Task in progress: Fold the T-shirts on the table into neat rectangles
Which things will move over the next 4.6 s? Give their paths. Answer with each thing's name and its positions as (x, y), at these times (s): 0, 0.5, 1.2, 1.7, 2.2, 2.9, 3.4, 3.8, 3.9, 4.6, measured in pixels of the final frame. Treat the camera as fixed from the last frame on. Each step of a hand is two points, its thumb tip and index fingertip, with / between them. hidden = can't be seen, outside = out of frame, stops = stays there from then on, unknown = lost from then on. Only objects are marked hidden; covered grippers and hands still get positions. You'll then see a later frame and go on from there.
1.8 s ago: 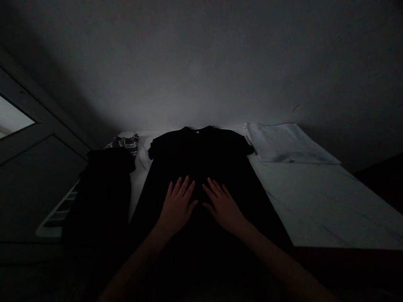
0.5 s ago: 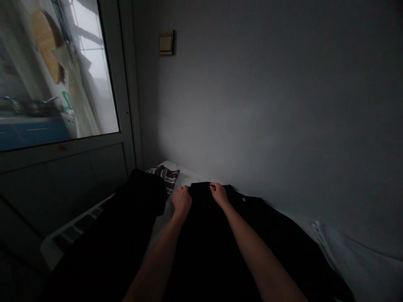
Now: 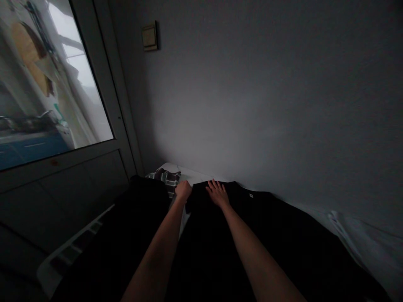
black T-shirt: (236, 247) (237, 249) (239, 259) (245, 275) outside outside outside outside (263, 300) (256, 282)
left hand: (190, 186)/(187, 185) (189, 182)/(190, 179) (196, 235)/(196, 217) (181, 256)/(176, 245) outside/(185, 297) outside outside outside outside/(239, 293) (233, 216)/(231, 202)
right hand: (206, 187)/(208, 181) (206, 187)/(210, 181) (208, 188)/(210, 181) (191, 194)/(185, 188) (222, 183)/(219, 183) (248, 201)/(243, 198) (246, 204)/(240, 199) unknown

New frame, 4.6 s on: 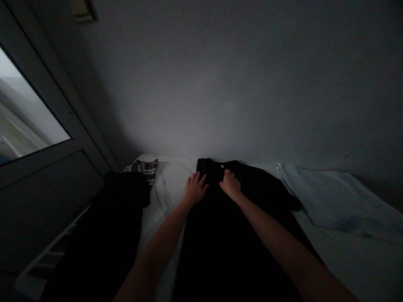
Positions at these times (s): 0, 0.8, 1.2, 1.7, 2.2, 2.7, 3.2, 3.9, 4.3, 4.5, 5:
black T-shirt: (228, 226) (226, 219) (229, 221) (227, 221) (225, 222) (232, 221) (231, 218) (231, 220) (230, 221) (225, 224) (224, 223)
left hand: (207, 185)/(205, 175) (208, 186)/(206, 175) (209, 186)/(206, 175) (210, 186)/(206, 176) (205, 182)/(203, 173) (200, 162)/(195, 165) (200, 163)/(197, 163) (209, 169)/(207, 162) (207, 176)/(208, 168) (216, 192)/(214, 181) (216, 195)/(220, 192)
right hand: (221, 180)/(223, 172) (209, 169)/(208, 164) (216, 169)/(219, 172) (221, 181)/(228, 183) (225, 183)/(230, 173) (193, 220)/(192, 198) (192, 223)/(189, 202) (191, 222)/(189, 201) (212, 193)/(207, 190) (231, 172)/(229, 174) (221, 177)/(226, 174)

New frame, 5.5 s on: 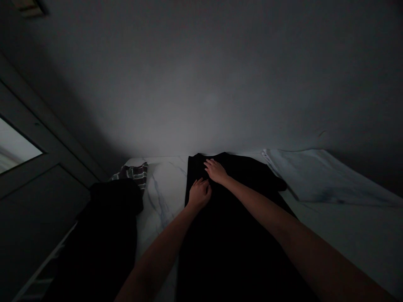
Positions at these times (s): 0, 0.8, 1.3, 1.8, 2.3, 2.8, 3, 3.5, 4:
black T-shirt: (222, 216) (223, 212) (224, 219) (227, 225) (241, 230) (245, 240) (245, 241) (245, 243) (244, 240)
left hand: (209, 187)/(211, 188) (211, 190)/(212, 184) (196, 177)/(200, 175) (199, 180)/(204, 176) (188, 242)/(194, 226) outside outside outside (225, 216)/(237, 208)
right hand: (207, 170)/(205, 165) (189, 167)/(188, 162) (208, 182)/(205, 173) (201, 203)/(200, 186) (205, 288)/(191, 253) outside outside outside (266, 198)/(261, 190)

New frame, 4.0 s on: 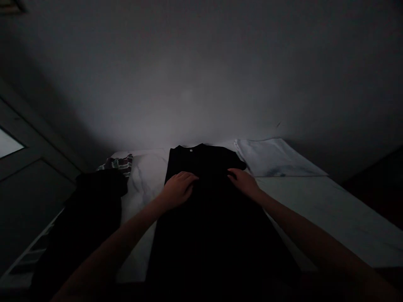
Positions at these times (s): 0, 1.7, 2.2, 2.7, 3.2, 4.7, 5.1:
black T-shirt: (208, 206) (193, 202) (194, 194) (190, 193) (192, 193) (193, 199) (194, 198)
left hand: (191, 187)/(200, 180) (193, 153)/(190, 153) (212, 146)/(206, 143) (210, 146)/(209, 145) (202, 146)/(198, 145) (197, 167)/(196, 158) (197, 163)/(194, 157)
right hand: (229, 175)/(226, 171) (214, 217)/(212, 210) (208, 182)/(207, 173) (211, 182)/(215, 172) (212, 179)/(211, 171) (203, 153)/(205, 148) (203, 153)/(205, 147)

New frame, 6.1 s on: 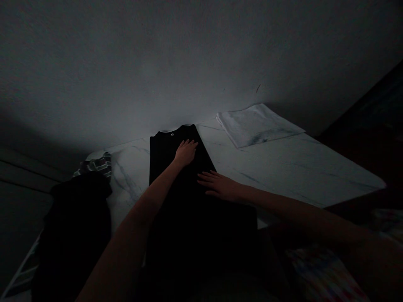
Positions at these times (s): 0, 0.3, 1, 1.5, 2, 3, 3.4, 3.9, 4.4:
black T-shirt: (186, 180) (185, 180) (184, 181) (184, 184) (184, 184) (184, 184) (180, 158) stops
left hand: (195, 152)/(199, 146) (218, 190)/(222, 177) (209, 232)/(236, 236) (217, 274)/(230, 267) (208, 183)/(213, 169) (154, 265)/(164, 247) (137, 140)/(142, 142) (154, 135)/(154, 135) (153, 136)/(154, 133)
right hand: (204, 195)/(196, 183) (228, 218)/(228, 207) (233, 262)/(228, 257) (197, 173)/(193, 160) (222, 240)/(202, 214) unknown

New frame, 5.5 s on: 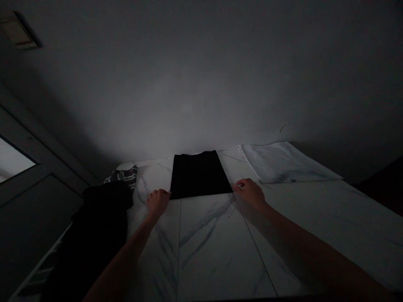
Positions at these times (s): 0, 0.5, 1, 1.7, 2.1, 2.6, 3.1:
black T-shirt: (198, 174) (198, 173) (215, 219) (213, 213) (242, 200) (273, 161) (272, 161)
left hand: (168, 193)/(165, 193) (171, 193)/(168, 195) (174, 239)/(172, 231) (188, 203)/(183, 195) (223, 176)/(218, 162) (255, 156)/(249, 146) (258, 172)/(253, 162)
right hand: (233, 186)/(235, 184) (225, 186)/(231, 189) (266, 238)/(273, 243) (240, 205)/(238, 199) (270, 174)/(263, 171) (300, 150)/(298, 153) (306, 164)/(306, 162)

